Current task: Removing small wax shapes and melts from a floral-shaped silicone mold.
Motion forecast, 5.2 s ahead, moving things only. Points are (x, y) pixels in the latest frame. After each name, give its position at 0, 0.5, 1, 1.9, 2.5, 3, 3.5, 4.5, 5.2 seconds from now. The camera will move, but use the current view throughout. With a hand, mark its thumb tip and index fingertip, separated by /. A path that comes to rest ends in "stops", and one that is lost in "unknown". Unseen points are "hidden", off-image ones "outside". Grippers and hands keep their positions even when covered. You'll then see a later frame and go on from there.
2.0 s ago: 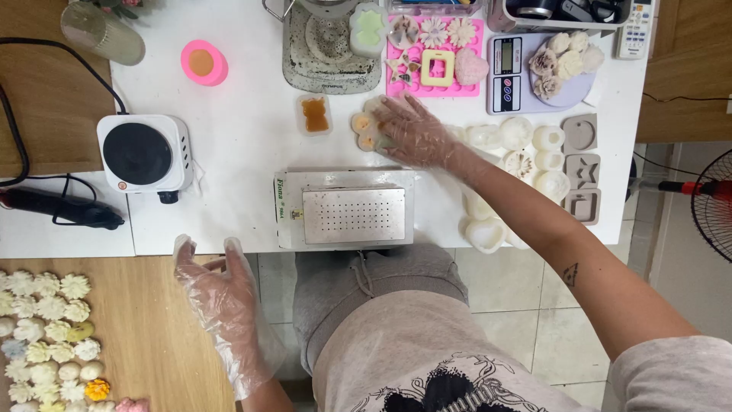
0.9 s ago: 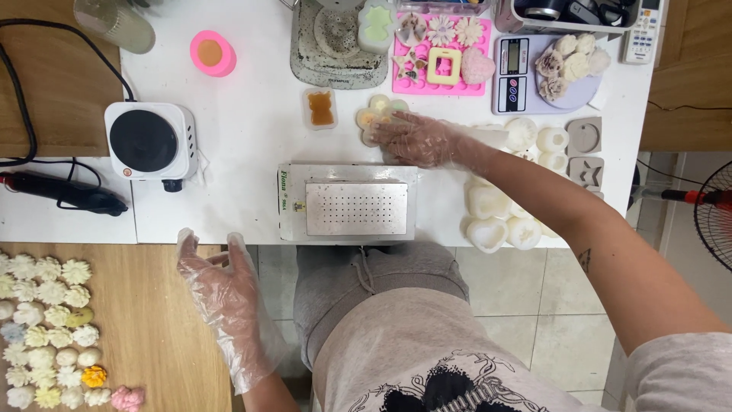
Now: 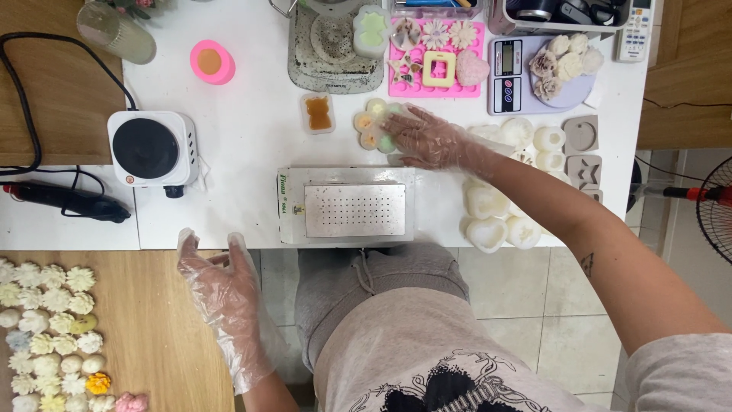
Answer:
small silicone mold with green wax clover: (369, 30) (369, 30) (369, 30) (371, 55) (397, 126) (409, 140) (426, 146) (439, 157) (442, 163)
left hand: (235, 239)/(186, 235) (241, 233)/(197, 228) (461, 187)/(455, 184) (348, 171)/(348, 185) (403, 130)/(385, 109) (409, 136)/(393, 113) (438, 149)/(407, 112) (414, 137)/(415, 117) (405, 138)/(418, 127)
right hand: (402, 165)/(391, 136) (408, 159)/(387, 139) (465, 94)/(482, 67) (372, 55)/(373, 37) (386, 176)/(436, 81) (461, 140)/(459, 110) (451, 139)/(445, 122) (485, 134)/(471, 124) (489, 132)/(464, 128)

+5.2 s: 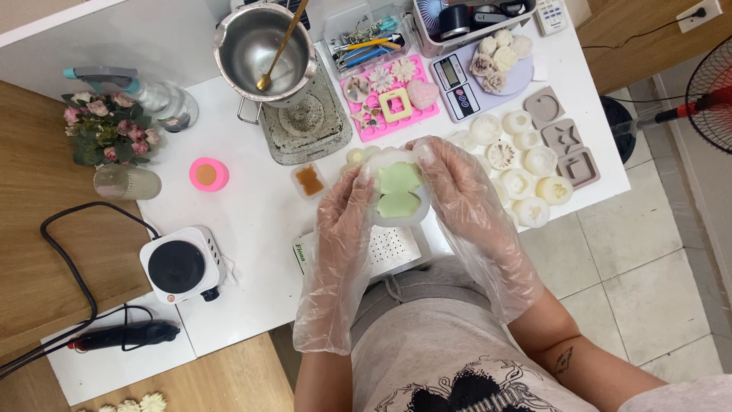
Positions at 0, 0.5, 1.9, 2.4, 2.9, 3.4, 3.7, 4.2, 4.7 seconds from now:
small silicone mold with green wax clover: (398, 189) (397, 187) (248, 157) (240, 155) (243, 169) stops
left hand: (366, 178)/(376, 164) (371, 177)/(377, 158) (268, 173)/(230, 137) (258, 179)/(211, 139) (278, 283)/(274, 264) (282, 292)/(275, 273) (284, 285)/(275, 269) (293, 207)/(277, 187) (323, 217)/(315, 197)
right hand: (422, 153)/(406, 154) (417, 158)/(407, 151) (420, 157)/(415, 158) (396, 193)/(397, 164) (367, 186)/(395, 142) (373, 176)/(395, 151) (376, 185)/(389, 141) (335, 205)/(321, 153) (358, 170)/(383, 148)

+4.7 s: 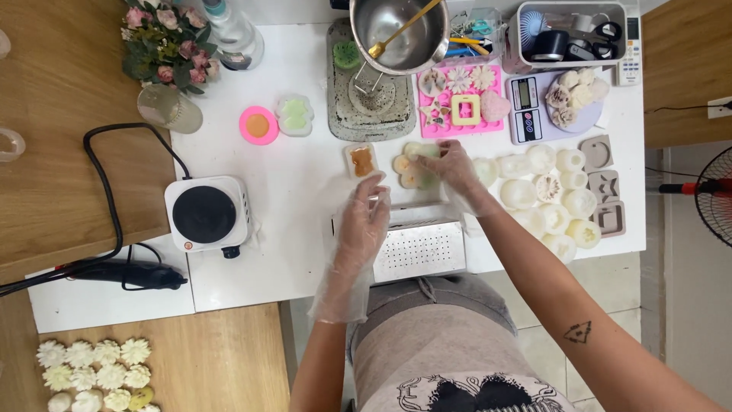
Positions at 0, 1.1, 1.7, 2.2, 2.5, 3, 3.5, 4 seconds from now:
floral multi-cavity silicone mold: (419, 165) (448, 190) (505, 241) (491, 192) (486, 206) (478, 236) (482, 229) (426, 262)
small pale yellow wax flower: hidden (494, 229) (608, 298) (610, 217) (581, 188) (547, 213) (557, 205) (460, 246)
left hand: (384, 199)/(379, 176) (443, 175)/(427, 148) (573, 219)/(554, 218) (496, 174)/(497, 170) (486, 200)/(466, 173) (542, 227)/(519, 215) (523, 213)/(504, 199) (448, 252)/(439, 239)
right hand: (415, 158)/(439, 143) (513, 180)/(494, 170) (599, 203)/(579, 224) (681, 198)/(592, 171) (593, 194)/(555, 186) (561, 202)/(529, 212) (583, 217)/(544, 174) (523, 193)/(541, 155)

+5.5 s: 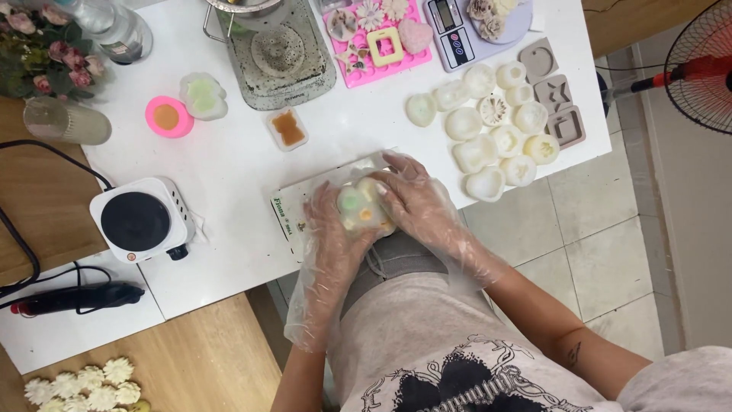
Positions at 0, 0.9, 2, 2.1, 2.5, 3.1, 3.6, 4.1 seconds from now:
floral multi-cavity silicone mold: (366, 208) (380, 216) (391, 216) (392, 215) (385, 217) (374, 201) (371, 201) (373, 208)
small pale yellow wax flower: (369, 187) (382, 182) (399, 175) (400, 175) (384, 177) (361, 162) (367, 163) (369, 170)
left hand: (380, 231)/(338, 184) (364, 184)/(370, 188) (370, 173)/(380, 181) (376, 172)/(383, 181) (359, 171)/(369, 166) (338, 151)/(354, 167) (338, 153)/(357, 177) (344, 156)/(365, 176)
right hand: (382, 195)/(372, 173) (390, 162)/(384, 166) (415, 153)/(407, 150) (411, 154)/(410, 148) (401, 158)/(397, 146) (432, 127)/(425, 102) (366, 195)/(367, 134) (373, 192)/(360, 140)

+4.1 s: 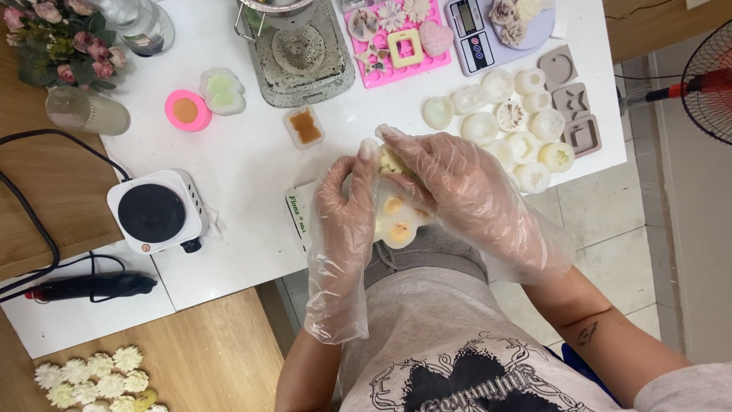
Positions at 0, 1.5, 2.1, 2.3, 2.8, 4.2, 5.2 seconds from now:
floral multi-cavity silicone mold: (392, 199) (402, 205) (394, 211) (390, 220) (395, 228) (384, 205) (403, 195)
small pale yellow wax flower: (390, 161) (400, 170) (396, 179) (393, 191) (397, 198) (449, 117) (478, 91)
left hand: (367, 147)/(384, 168) (379, 153)/(392, 168) (377, 161)/(386, 165) (377, 172)/(385, 165) (378, 176)/(383, 168) (363, 158)/(372, 167) (386, 149)/(384, 166)
right hand: (392, 184)/(384, 130) (409, 155)/(409, 167) (412, 169)/(409, 158) (409, 178)/(401, 176) (417, 180)/(407, 171) (472, 117)/(425, 93) (504, 85)/(477, 77)

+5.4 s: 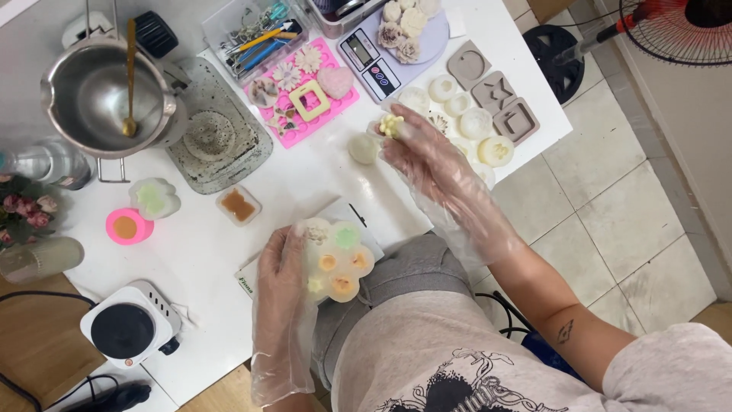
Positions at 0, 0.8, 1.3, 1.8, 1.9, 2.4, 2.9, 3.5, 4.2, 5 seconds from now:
floral multi-cavity silicone mold: (331, 260) (364, 221) (360, 222) (365, 213) (365, 214) (365, 218) (367, 217) (359, 195) (329, 235) (287, 267)
small pale yellow wax flower: (391, 125) (448, 77) (437, 37) (431, 29) (431, 31) (429, 34) stops
left hand: (297, 226)/(311, 232) (335, 186)/(345, 195) (330, 191)/(338, 204) (332, 183)/(342, 195) (332, 183)/(342, 195) (334, 188)/(343, 201) (336, 188)/(346, 200) (319, 169)/(322, 177) (279, 215)/(293, 199) (233, 238)/(260, 234)
right hand: (404, 129)/(390, 108) (439, 96)/(442, 72) (428, 53)/(439, 29) (428, 49)/(435, 31) (427, 50)/(435, 32) (426, 51)/(434, 35) (420, 56)/(430, 31) (451, 50)/(437, 60) (331, 178)/(324, 184) (279, 217)/(291, 197)

